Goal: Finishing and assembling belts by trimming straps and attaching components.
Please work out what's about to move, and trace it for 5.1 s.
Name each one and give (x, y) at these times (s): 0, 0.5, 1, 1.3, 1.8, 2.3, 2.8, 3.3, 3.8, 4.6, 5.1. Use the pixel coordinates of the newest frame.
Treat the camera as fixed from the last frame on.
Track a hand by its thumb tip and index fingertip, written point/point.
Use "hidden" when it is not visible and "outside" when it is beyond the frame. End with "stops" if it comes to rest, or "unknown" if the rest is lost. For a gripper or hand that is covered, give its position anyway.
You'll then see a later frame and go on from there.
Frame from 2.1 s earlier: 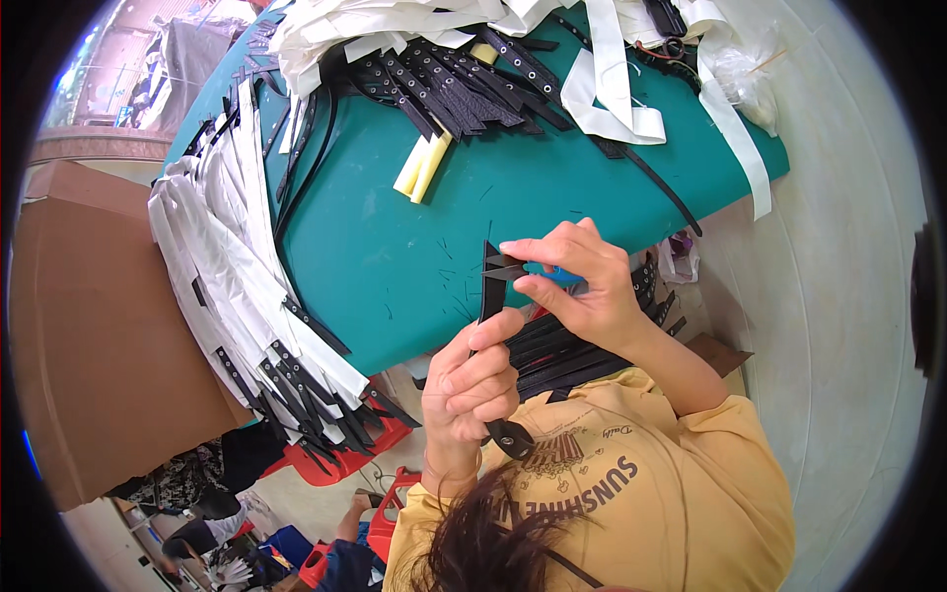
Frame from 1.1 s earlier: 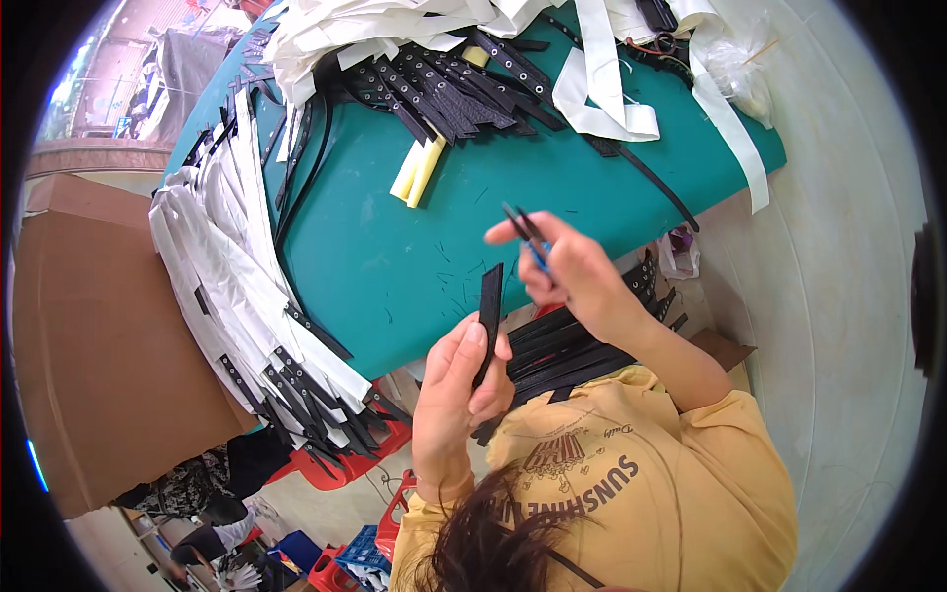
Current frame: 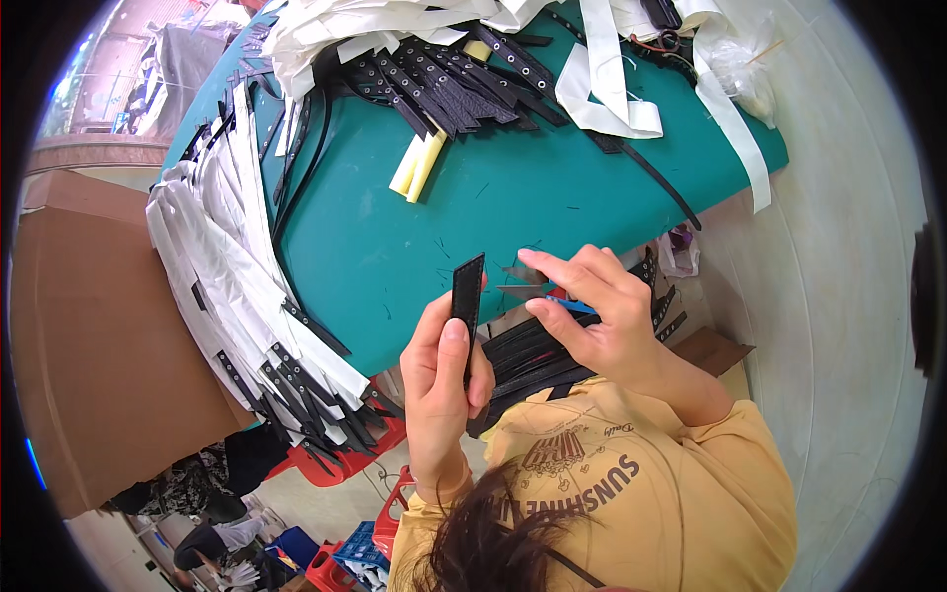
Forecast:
blue-handled thread snips: (552, 295) (538, 295) (540, 304) (540, 304) (536, 301) (555, 275) (538, 318) (540, 317) (545, 305) (559, 298) (553, 330)
black belt strap with eyelets: (466, 306) (476, 312) (469, 310) (471, 312) (481, 315) (486, 332) (476, 314) (483, 317) (490, 314) (493, 323) (504, 342)
left hand: (457, 321)/(477, 285) (461, 324)/(483, 290) (457, 320)/(478, 286) (460, 320)/(479, 289) (467, 326)/(486, 294) (467, 339)/(493, 305) (457, 327)/(488, 307) (458, 327)/(493, 319) (464, 318)/(504, 323) (470, 321)/(503, 345) (484, 332)/(515, 359)
right hand: (533, 310)/(530, 258) (525, 308)/(519, 258) (526, 318)/(522, 267) (527, 317)/(523, 267) (524, 310)/(521, 261) (542, 274)/(539, 243) (528, 329)/(535, 294) (535, 330)/(532, 300) (539, 321)/(541, 295) (550, 328)/(551, 294) (551, 351)/(546, 324)

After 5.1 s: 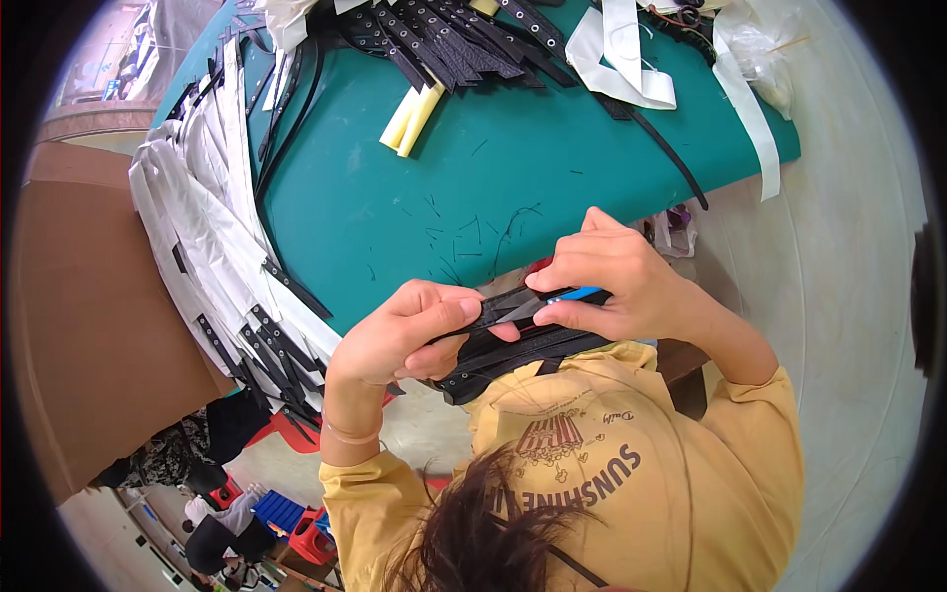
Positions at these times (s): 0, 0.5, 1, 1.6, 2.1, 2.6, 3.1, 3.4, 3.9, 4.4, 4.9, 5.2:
blue-handled thread snips: (550, 300) (571, 282) (561, 264) (734, 188) (890, 269) (865, 249) (435, 59) (435, 80) (525, 194) (527, 347) (500, 324) (550, 195)
black belt strap with eyelets: (493, 309) (498, 304) (503, 287) (584, 200) (538, 230) (575, 278) (547, 306) (547, 306) (547, 306) hidden hidden hidden
black belt strap with eyelets: hidden hidden hidden hidden hidden hidden (403, 41) (376, 92) (446, 180) (436, 213) (451, 202) (477, 220)
left hand: (475, 299)/(507, 331) (474, 296)/(506, 329) (473, 284)/(505, 315) (438, 292)/(448, 313) (282, 303)/(290, 341) (379, 371)/(372, 385) (417, 362)/(413, 362) (418, 341)/(408, 318) (413, 255)/(466, 258) (411, 261)/(445, 247) (424, 256)/(455, 238) (398, 252)/(448, 223)
right hand: (548, 324)/(544, 294) (551, 305)/(552, 288) (533, 283)/(539, 268) (749, 126)/(750, 149) (888, 243)/(882, 266) (859, 227)/(858, 233) (432, 75)/(451, 56) (407, 133)/(425, 129) (469, 205)/(478, 203) (469, 303)/(469, 304) (486, 296)/(464, 298) (511, 230)/(514, 200)

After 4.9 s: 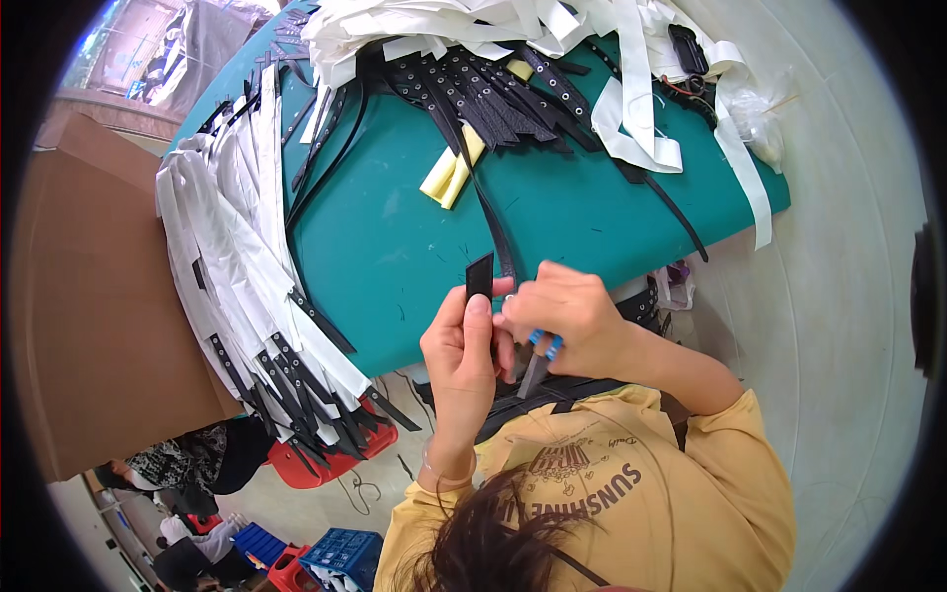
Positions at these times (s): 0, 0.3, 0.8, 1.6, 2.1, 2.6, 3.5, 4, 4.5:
blue-handled thread snips: (540, 355) (591, 247) (541, 285) (539, 198) (522, 279) (521, 283) (561, 219) (529, 257) (575, 175)
black belt strap with eyelets: (502, 249) (524, 266) (518, 246) (480, 253) (524, 227) (524, 239) (507, 219) (505, 219) (546, 303)
left hand: (477, 294)/(502, 281) (455, 288)/(496, 267) (468, 291)/(507, 298) (494, 313)/(473, 277) (462, 306)/(485, 276) (469, 316)/(485, 283) (457, 319)/(496, 297) (457, 329)/(501, 315) (428, 430)/(450, 443)
right hand: (527, 332)/(513, 330) (561, 273)/(560, 249) (533, 299)/(532, 267) (505, 217)/(508, 227) (519, 294)/(518, 258) (521, 297)/(517, 269) (532, 227)/(506, 248) (490, 253)/(501, 266) (569, 163)/(538, 181)

